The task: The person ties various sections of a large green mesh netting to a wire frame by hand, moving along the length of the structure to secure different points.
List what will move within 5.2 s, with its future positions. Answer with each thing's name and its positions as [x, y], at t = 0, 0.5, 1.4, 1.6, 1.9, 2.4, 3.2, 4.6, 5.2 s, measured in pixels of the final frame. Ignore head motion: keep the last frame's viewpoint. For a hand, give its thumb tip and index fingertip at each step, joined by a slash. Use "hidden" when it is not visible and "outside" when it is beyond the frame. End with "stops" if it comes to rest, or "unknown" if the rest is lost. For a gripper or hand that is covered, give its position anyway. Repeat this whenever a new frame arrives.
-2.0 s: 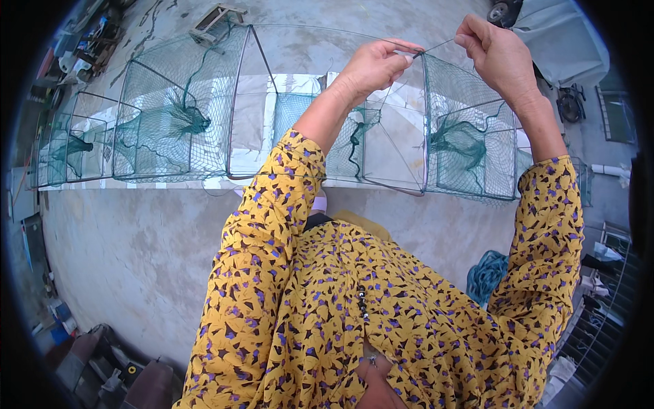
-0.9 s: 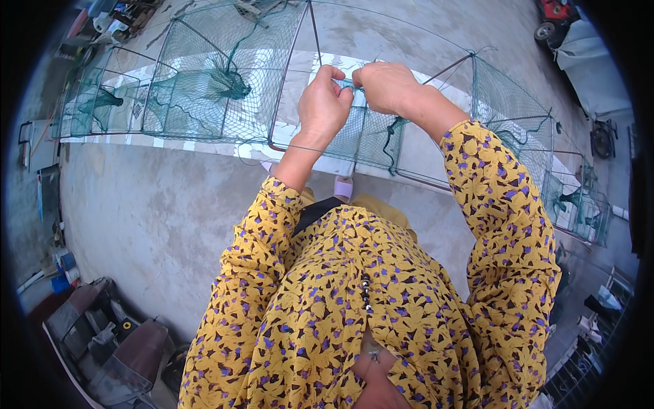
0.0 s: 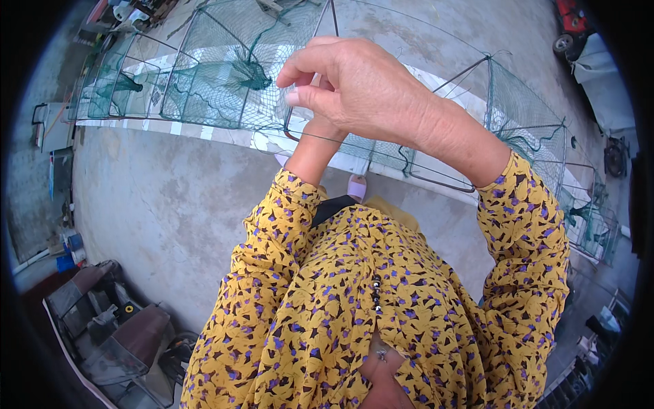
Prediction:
thin green twine: [285, 94] [248, 152] [378, 74] [368, 68] [373, 83] [365, 84] [370, 84] [369, 83] [361, 59]
small green mesh funnel: [380, 151] [382, 140] [386, 120] [387, 121] [387, 122] [388, 126] [391, 126] [392, 127] [397, 119]
right hand: [306, 97]/[302, 82] [276, 135]/[281, 131] [410, 66]/[419, 64] [389, 54]/[400, 52] [389, 81]/[395, 75] [380, 86]/[378, 79] [383, 81]/[383, 76] [380, 79]/[379, 73] [364, 38]/[370, 35]

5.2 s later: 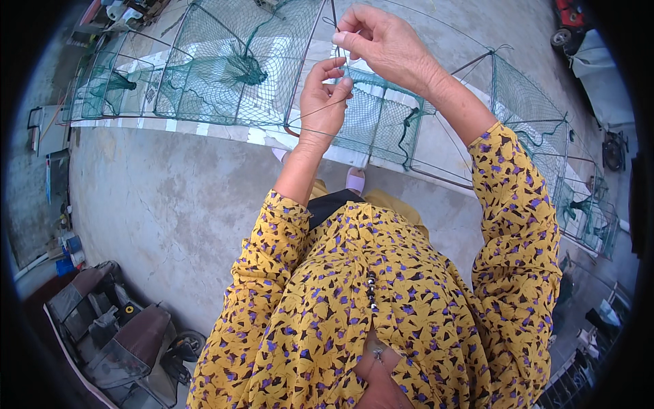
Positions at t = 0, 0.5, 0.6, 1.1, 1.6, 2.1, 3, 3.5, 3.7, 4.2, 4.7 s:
thin green twine: [338, 63] [344, 84] [341, 86] [331, 94] [330, 90] [335, 90] [379, 74] [395, 65] [385, 60] [360, 91] [365, 95]
small green mesh funnel: [377, 120] [376, 122] [378, 125] [377, 130] [375, 134] [382, 126] [380, 120] [382, 119] [379, 120] [382, 126] [383, 131]
left hand: [341, 75]/[337, 70] [339, 76]/[341, 77] [339, 76]/[341, 78] [330, 78]/[329, 75] [330, 84]/[326, 84] [345, 80]/[343, 78] [351, 77]/[349, 76] [350, 81]/[350, 76] [362, 89]/[351, 83] [357, 86]/[360, 92] [360, 87]/[364, 93]
right hand: [340, 42]/[346, 39] [366, 26]/[354, 49] [365, 42]/[358, 64] [357, 108]/[352, 93] [343, 85]/[343, 78] [360, 84]/[356, 75] [429, 62]/[441, 64] [472, 41]/[490, 44] [447, 14]/[472, 34] [369, 84]/[375, 84] [374, 90]/[375, 87]

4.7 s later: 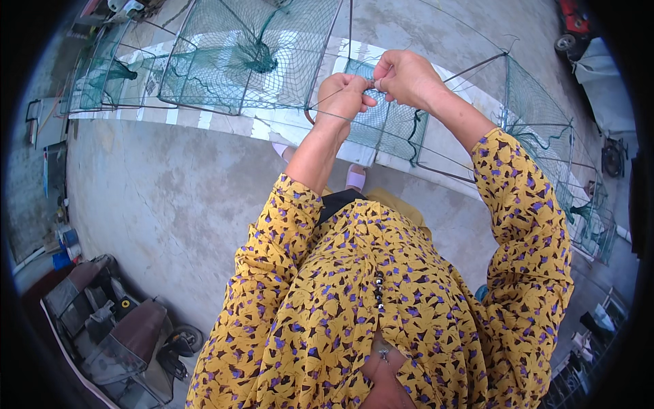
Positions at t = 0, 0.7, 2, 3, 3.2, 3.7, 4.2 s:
thin green twine: [372, 87] [360, 78] [361, 83] [315, 39] [286, 56] [341, 53] [380, 126]
small green mesh funnel: [389, 125] [387, 131] [389, 124] [391, 124] [391, 123] [395, 118] [402, 121]
left hand: [367, 79]/[371, 85] [365, 73]/[365, 79] [353, 69]/[354, 68] [371, 86]/[366, 81] [369, 86]/[364, 83] [374, 92]/[354, 73] [362, 180]/[369, 165]
right hand: [381, 82]/[383, 80] [374, 77]/[377, 76] [370, 80]/[383, 79] [318, 50]/[321, 56] [269, 42]/[281, 50] outside/[326, 2] [374, 65]/[381, 73]

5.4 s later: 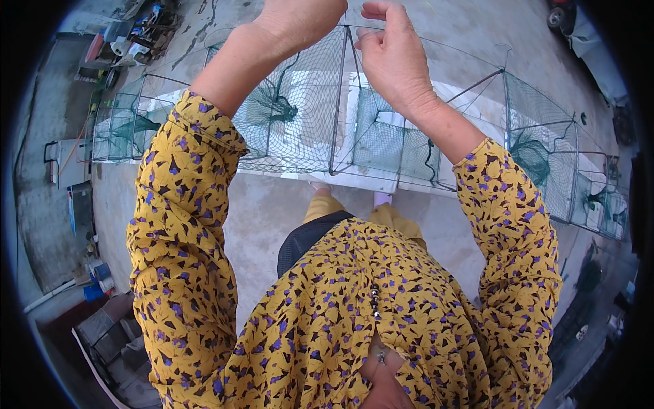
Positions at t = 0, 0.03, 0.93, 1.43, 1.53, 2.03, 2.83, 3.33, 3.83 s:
thin green twine: [353, 36] [352, 32] [353, 32] [359, 30] [353, 43] [350, 50] [347, 30] [347, 18] [352, 49]
left hand: outside outside [336, 27]/[338, 29] [344, 34]/[345, 29] [345, 33]/[346, 29] [350, 32]/[352, 29] [346, 29]/[344, 24] [348, 23]/[341, 24] [337, 44]/[344, 39]
right hand: [364, 23]/[366, 17] [362, 15]/[368, 8] outside/[364, 12] [360, 46]/[368, 44] [354, 58]/[362, 55] [346, 62]/[349, 56] outside/[351, 3] outside [363, 45]/[367, 48]

